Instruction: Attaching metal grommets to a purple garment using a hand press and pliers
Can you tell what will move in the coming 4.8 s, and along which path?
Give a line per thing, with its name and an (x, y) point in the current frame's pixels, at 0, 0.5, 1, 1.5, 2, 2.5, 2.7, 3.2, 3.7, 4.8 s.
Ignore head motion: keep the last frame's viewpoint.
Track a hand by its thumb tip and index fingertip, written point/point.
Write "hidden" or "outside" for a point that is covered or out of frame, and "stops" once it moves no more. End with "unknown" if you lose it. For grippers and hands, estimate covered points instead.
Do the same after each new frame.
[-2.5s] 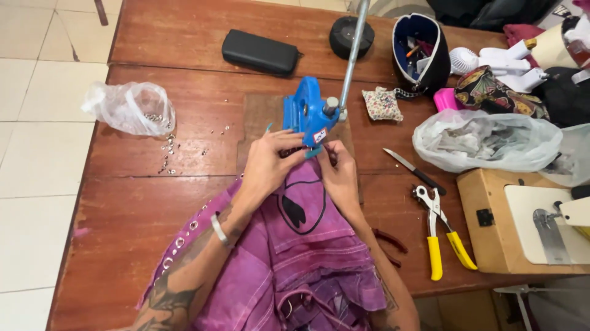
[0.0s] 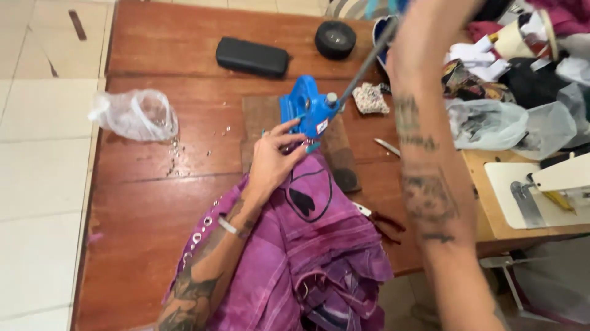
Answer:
purple tie-dye garment with grommets: (290, 253) (286, 253) (296, 253) (300, 242) (326, 311) outside outside outside outside (317, 321)
metal lever of the blue hand press: hidden (358, 153) (351, 47) (342, 56) stops
left hand: (308, 149)/(308, 138) (307, 147)/(306, 136) (306, 154)/(289, 115) (321, 164)/(310, 150) (332, 276)/(330, 274) outside outside outside/(360, 280) outside (257, 311)/(256, 311)

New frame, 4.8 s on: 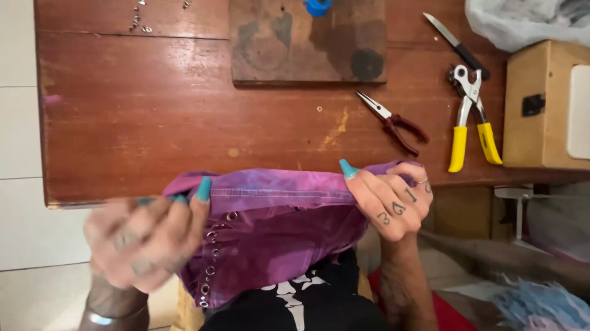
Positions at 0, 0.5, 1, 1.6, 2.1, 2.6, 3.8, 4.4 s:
purple tie-dye garment with grommets: (281, 225) outside (537, 290) (273, 239) (272, 233) (273, 239) (270, 251) (226, 244)
left hand: (210, 204)/(208, 204) outside (257, 284)/(194, 291) (173, 186)/(134, 174) (271, 213)/(263, 207) (163, 126)/(159, 132) (230, 184)/(183, 163) outside
right hand: (365, 177)/(350, 179) outside unknown

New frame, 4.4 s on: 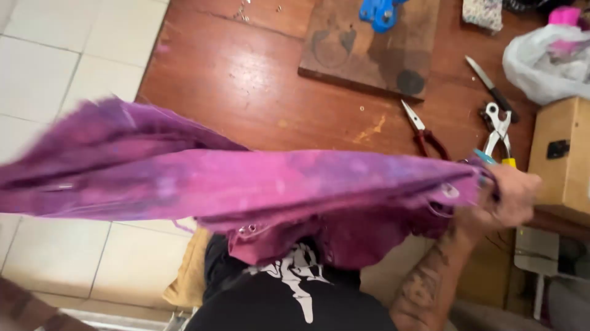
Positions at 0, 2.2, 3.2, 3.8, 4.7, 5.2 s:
purple tie-dye garment with grommets: (263, 188) (256, 186) (266, 184) (248, 189) (279, 184) (293, 181)
left hand: (52, 187)/(39, 186) (59, 289)/(56, 289) (81, 209)/(101, 197) (114, 216)/(137, 218) (200, 224)/(208, 221) (207, 209)/(222, 203)
right hand: (494, 172)/(488, 170) (393, 138)/(396, 134) (389, 123)/(390, 124) (382, 121)/(387, 109) (393, 116)/(396, 113) (399, 121)/(399, 117)

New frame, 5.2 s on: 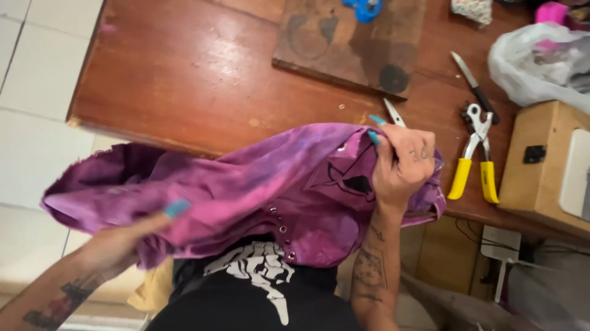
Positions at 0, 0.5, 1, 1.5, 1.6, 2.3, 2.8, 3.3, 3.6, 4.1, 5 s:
purple tie-dye garment with grommets: (263, 193) (264, 204) (251, 208) (240, 202) (239, 196) (241, 195) (246, 201) (258, 190) (256, 186) (224, 181) (265, 191)
left hand: (167, 220)/(186, 211) (141, 172)/(154, 181) (185, 228)/(200, 238) (170, 196)/(173, 212) (156, 209)/(159, 233) (207, 196)/(211, 216) (151, 175)/(196, 145) (179, 132)/(181, 128) (176, 155)/(201, 143) (151, 165)/(177, 146) (224, 189)/(235, 188)
right hand: (380, 134)/(380, 127) (365, 177)/(364, 160) (349, 191)/(356, 178) (369, 202)/(373, 190) (367, 192)/(365, 188) (358, 195)/(362, 192) (361, 180)/(359, 189) (358, 204)/(357, 194) (381, 234)/(344, 176) (275, 159)/(286, 164) (305, 127)/(322, 127)

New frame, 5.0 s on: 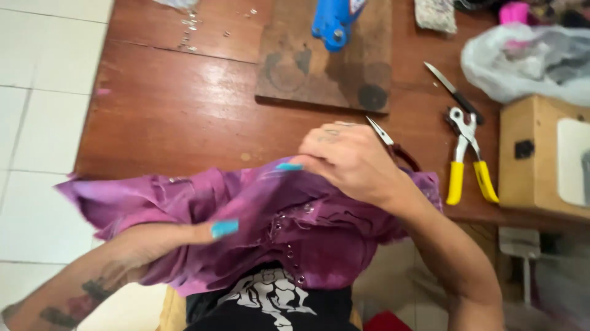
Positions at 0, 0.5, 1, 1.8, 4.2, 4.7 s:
purple tie-dye garment with grommets: (263, 225) (273, 223) (265, 219) (287, 213) (271, 212) (284, 196)
left hand: (224, 227)/(236, 224) (259, 206)/(264, 218) (277, 225)/(313, 206) (278, 192)/(297, 190) (274, 191)/(305, 176) (297, 195)/(302, 180)
right hand: (289, 161)/(307, 157) (296, 170)/(308, 167) (272, 181)/(294, 173) (341, 227)/(355, 215) (315, 205)/(325, 192) (318, 180)/(326, 179)

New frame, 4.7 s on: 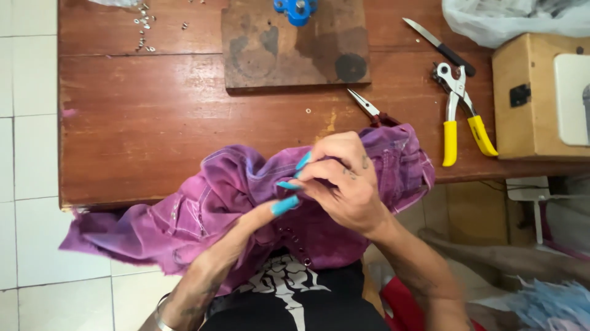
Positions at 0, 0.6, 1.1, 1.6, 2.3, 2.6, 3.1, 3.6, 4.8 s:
purple tie-dye garment with grommets: (263, 198) (273, 207) (280, 176) (272, 169) (255, 167) (263, 166) (270, 163) (273, 156) (271, 174)
left hand: (277, 194)/(283, 176) (231, 191)/(259, 179) (244, 156)/(274, 151) (276, 126)/(263, 133) (272, 141)/(275, 142) (269, 150)/(280, 149) (260, 142)/(279, 139) (253, 129)/(278, 126) (259, 154)/(265, 154)
right hand: (291, 178)/(299, 175) (359, 174)/(365, 163) (286, 191)/(296, 167) (313, 168)/(315, 156) (288, 141)/(292, 133) (292, 137)/(295, 131) (295, 135)/(299, 127) (295, 137)/(294, 124) (295, 145)/(301, 136)

